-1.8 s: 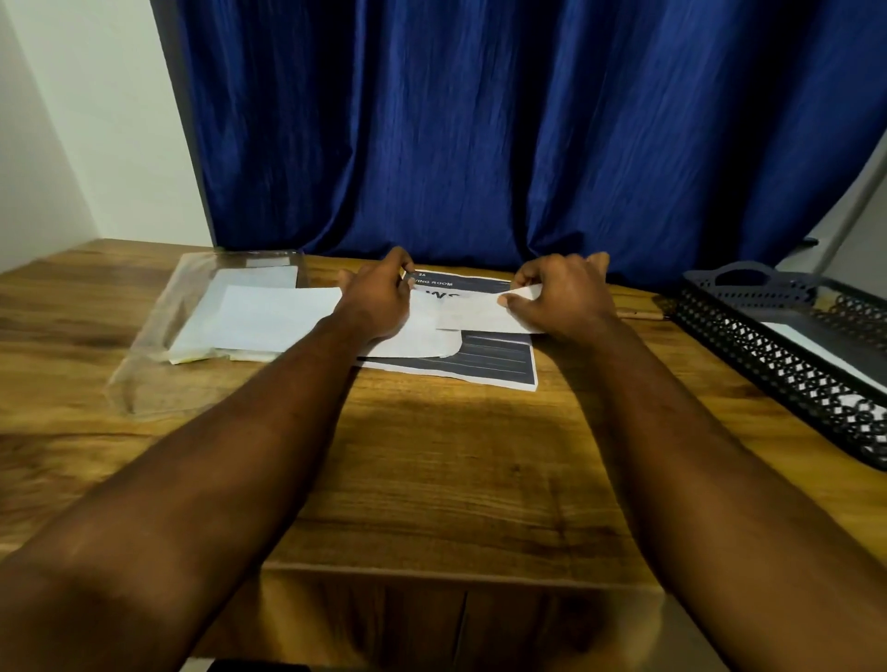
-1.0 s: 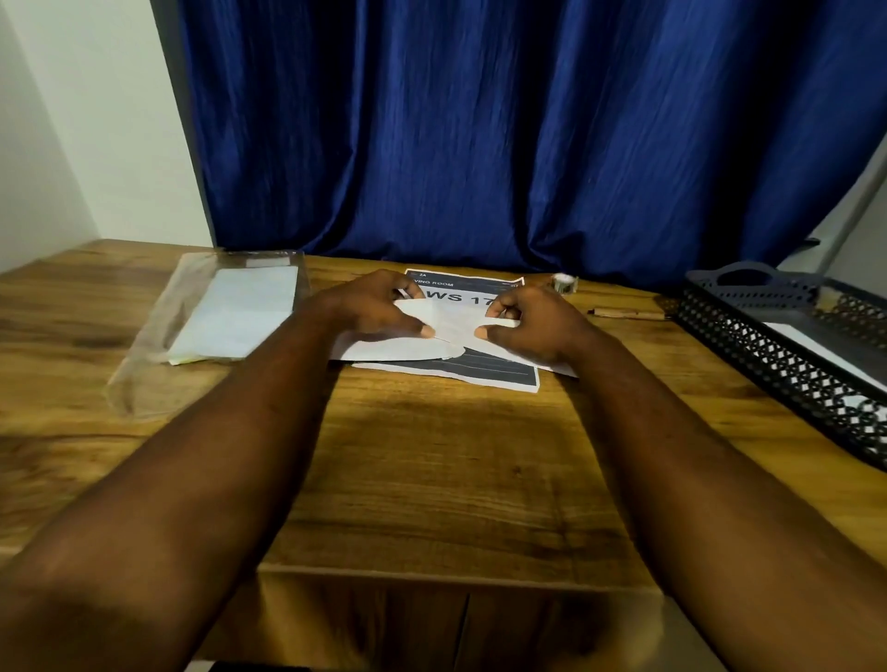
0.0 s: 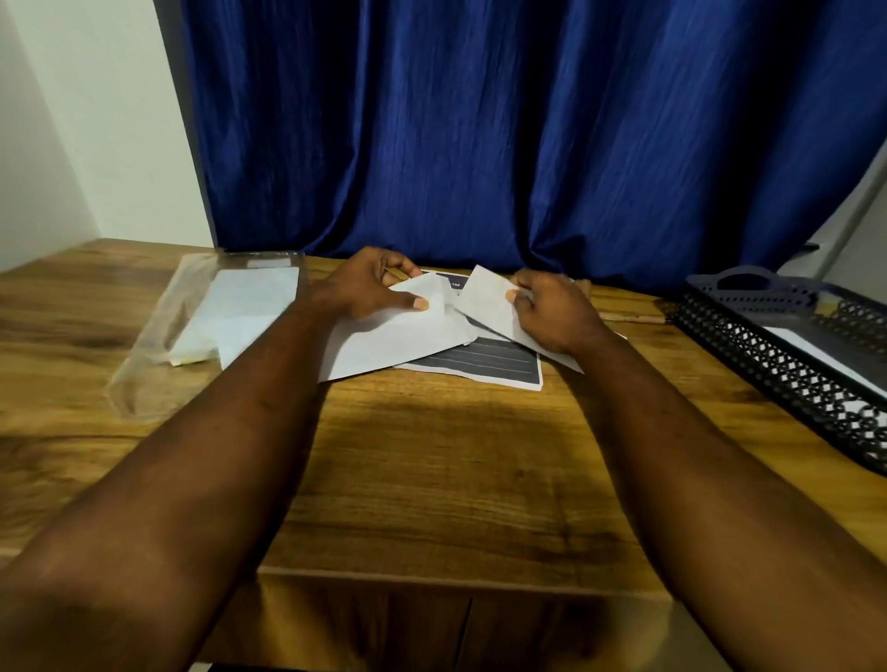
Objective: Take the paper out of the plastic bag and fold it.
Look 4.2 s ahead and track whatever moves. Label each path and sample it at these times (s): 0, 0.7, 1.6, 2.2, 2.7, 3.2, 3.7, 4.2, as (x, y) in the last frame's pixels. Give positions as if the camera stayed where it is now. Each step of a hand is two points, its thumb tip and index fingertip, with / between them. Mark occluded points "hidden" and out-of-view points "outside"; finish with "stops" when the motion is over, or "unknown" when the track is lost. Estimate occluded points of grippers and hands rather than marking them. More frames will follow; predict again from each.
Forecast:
left hand: (426, 310)/(421, 285) (435, 309)/(425, 283) (436, 311)/(432, 284) (443, 301)/(435, 284) (445, 283)/(438, 306) (445, 284)/(450, 293) (439, 270)/(447, 278) (440, 271)/(444, 281)
right hand: (517, 292)/(511, 289) (501, 306)/(494, 300) (488, 305)/(487, 299) (494, 293)/(485, 298) (480, 293)/(470, 292) (478, 301)/(477, 261) (510, 301)/(506, 307) (526, 298)/(518, 300)

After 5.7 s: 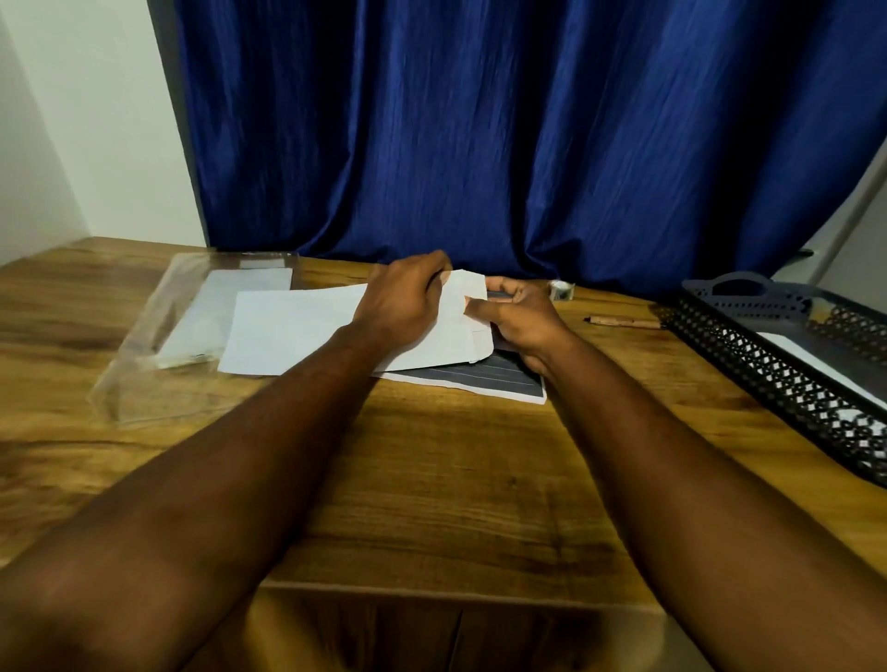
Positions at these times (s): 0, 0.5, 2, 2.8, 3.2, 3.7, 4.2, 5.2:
long white envelope: (346, 326) (352, 339) (370, 340) stops
left hand: (438, 271)/(443, 284) (462, 310)/(454, 287) (471, 336)/(467, 316) (470, 340)/(469, 317) (481, 349)/(471, 314) (470, 365)/(468, 340) (474, 347)/(467, 327) (475, 343)/(475, 321)
right hand: (459, 307)/(468, 289) (480, 314)/(487, 310) (479, 319)/(499, 299) (480, 333)/(476, 320) (481, 334)/(483, 330) (491, 327)/(479, 327) (485, 338)/(484, 317) (494, 369)/(489, 348)

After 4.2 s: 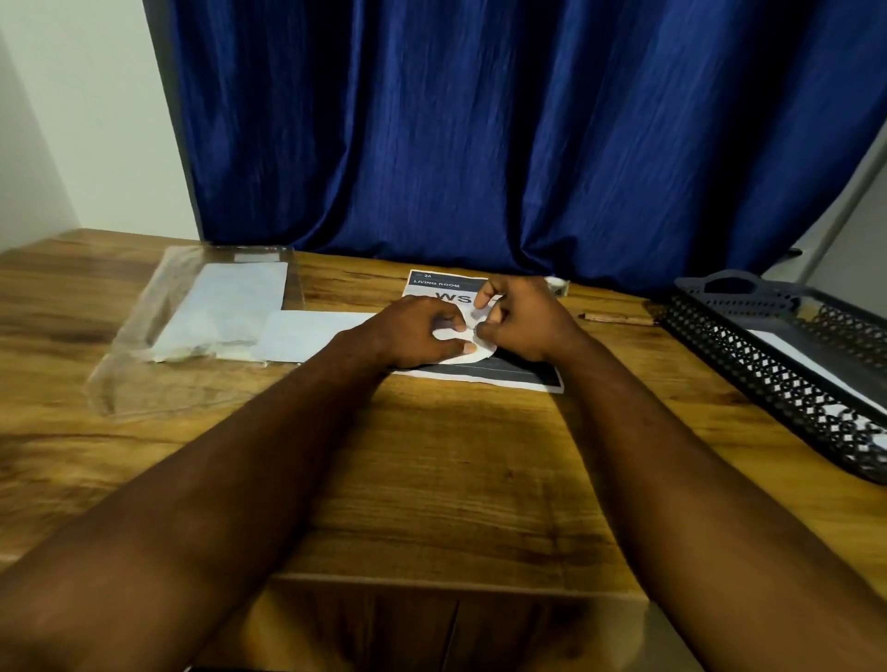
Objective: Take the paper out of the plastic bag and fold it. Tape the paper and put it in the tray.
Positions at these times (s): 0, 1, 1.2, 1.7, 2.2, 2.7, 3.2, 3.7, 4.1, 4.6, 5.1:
long white envelope: (363, 337) (362, 337) (364, 337) (370, 328) (393, 292) (416, 329) stops
small roll of sticker tape: (556, 285) (556, 285) (556, 285) (556, 285) (556, 285) (556, 285) (556, 285) (553, 285) (533, 261) (486, 277) (477, 276)
small stamp-like sticker: hidden hidden hidden hidden hidden hidden hidden hidden (523, 254) (489, 252) (480, 263)
left hand: (470, 343)/(463, 323) (472, 339)/(471, 317) (469, 360)/(465, 323) (444, 346)/(453, 328) (444, 242)/(451, 203) (472, 330)/(473, 314) (491, 332)/(478, 316) (509, 311)/(490, 302) (495, 303)/(479, 283) (479, 275)/(463, 257) (487, 294)/(473, 267)
right hand: (481, 334)/(480, 313) (490, 365)/(485, 344) (485, 357)/(479, 341) (483, 323)/(469, 331) (511, 271)/(497, 280) (510, 329)/(507, 309) (507, 324)/(505, 317) (554, 302)/(559, 284) (540, 274)/(535, 267) (498, 285)/(488, 277) (507, 285)/(498, 269)

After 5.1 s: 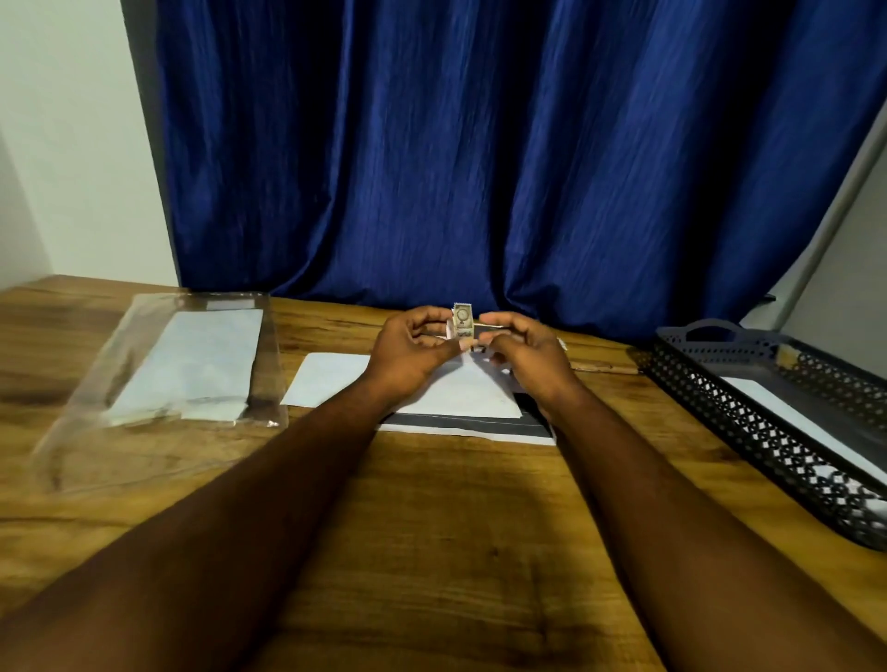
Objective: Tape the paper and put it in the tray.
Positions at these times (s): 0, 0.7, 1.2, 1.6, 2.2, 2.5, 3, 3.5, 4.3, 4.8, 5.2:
long white envelope: (398, 384) (398, 384) (398, 384) (397, 383) (398, 384) (396, 382) (377, 381) stops
small roll of sticker tape: (460, 328) (453, 335) (464, 334) (529, 329) (525, 337) (527, 334) stops
small stamp-like sticker: (463, 314) (481, 317) (478, 327) (533, 323) (524, 318) (502, 331) (483, 359) (479, 359) (479, 357) (481, 350) (477, 342)
left hand: (470, 346)/(456, 318) (466, 353)/(449, 325) (477, 352)/(454, 320) (492, 371)/(464, 342) (489, 382)/(468, 339) (469, 371)/(463, 339) (451, 349)/(455, 341) (454, 341)/(455, 345) (456, 337)/(459, 338) (457, 333)/(463, 333) (470, 326)/(469, 335)
right hand: (490, 336)/(481, 320) (490, 315)/(482, 313) (489, 325)/(478, 323) (534, 323)/(528, 329) (530, 316)/(526, 317) (505, 330)/(499, 327) (485, 363)/(482, 352) (480, 360)/(485, 335) (480, 352)/(482, 340) (476, 347)/(491, 345) (470, 354)/(486, 328)

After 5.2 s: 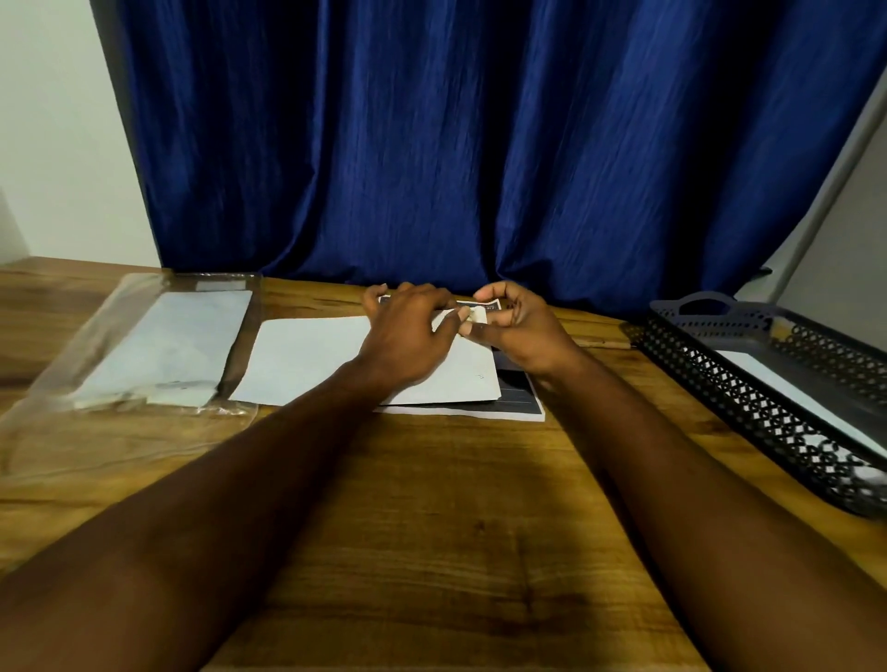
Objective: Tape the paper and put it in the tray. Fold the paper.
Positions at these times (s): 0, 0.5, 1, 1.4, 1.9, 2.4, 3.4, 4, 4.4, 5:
long white envelope: (363, 358) (364, 351) (404, 322) (418, 262) (460, 307) (556, 273) (790, 396) stops
printed WS 17 sheet: (474, 409) (474, 409) (474, 409) (474, 409) (474, 409) (474, 409) (474, 409) (474, 409) (474, 409) (442, 352)
small stamp-like sticker: (466, 317) (471, 320) (500, 302) (514, 291) (520, 369) (614, 346) hidden hidden hidden hidden
left hand: (458, 302)/(458, 310) (464, 303)/(464, 309) (454, 296)/(435, 269) (420, 275)/(361, 259) (443, 316)/(419, 280) (504, 284)/(480, 265) (708, 371)/(694, 351) (593, 331)/(587, 330) (430, 314)/(410, 309) (425, 317)/(383, 275)
right hand: (459, 330)/(475, 303) (465, 338)/(470, 300) (495, 306)/(493, 296) (505, 295)/(506, 286) (498, 296)/(490, 308) (585, 266)/(587, 266) (840, 426)/(842, 414) (624, 333)/(612, 330) (482, 329)/(491, 322) (465, 342)/(475, 343)

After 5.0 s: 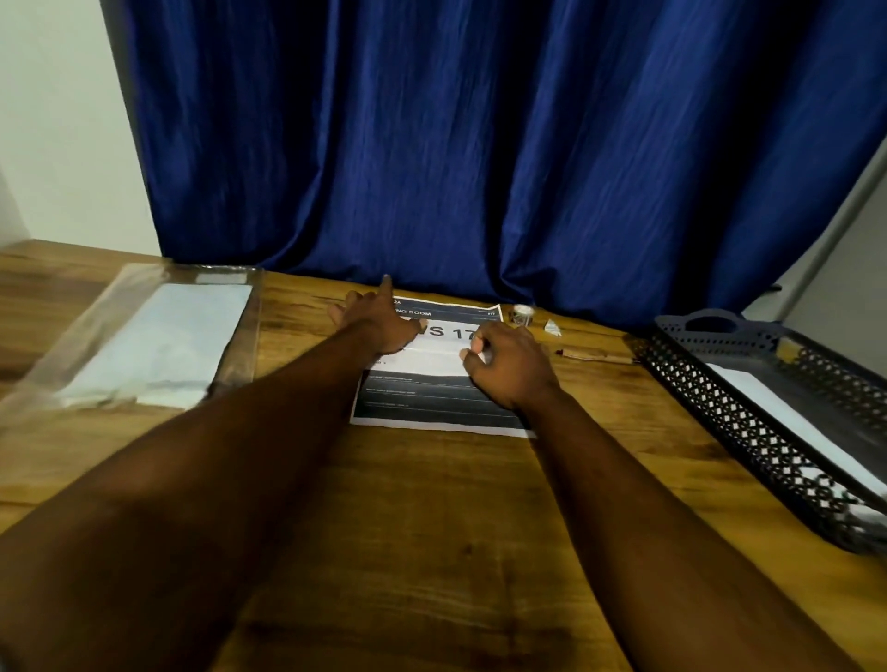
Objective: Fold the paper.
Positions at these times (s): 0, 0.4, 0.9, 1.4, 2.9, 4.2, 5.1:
printed WS 17 sheet: (441, 359) (438, 361) (439, 353) (442, 369) (445, 370) (432, 369) (445, 376)
left hand: (425, 321)/(385, 276) (414, 329)/(376, 265) (388, 310)/(400, 297) (387, 340)/(405, 325) (413, 298)/(408, 315) (419, 349)/(408, 348) (428, 359)/(429, 328)
right hand: (464, 351)/(475, 352) (458, 346)/(469, 336) (459, 347)/(473, 337) (496, 327)/(500, 329) (460, 347)/(491, 330) (438, 352)/(439, 323) (457, 366)/(482, 326)

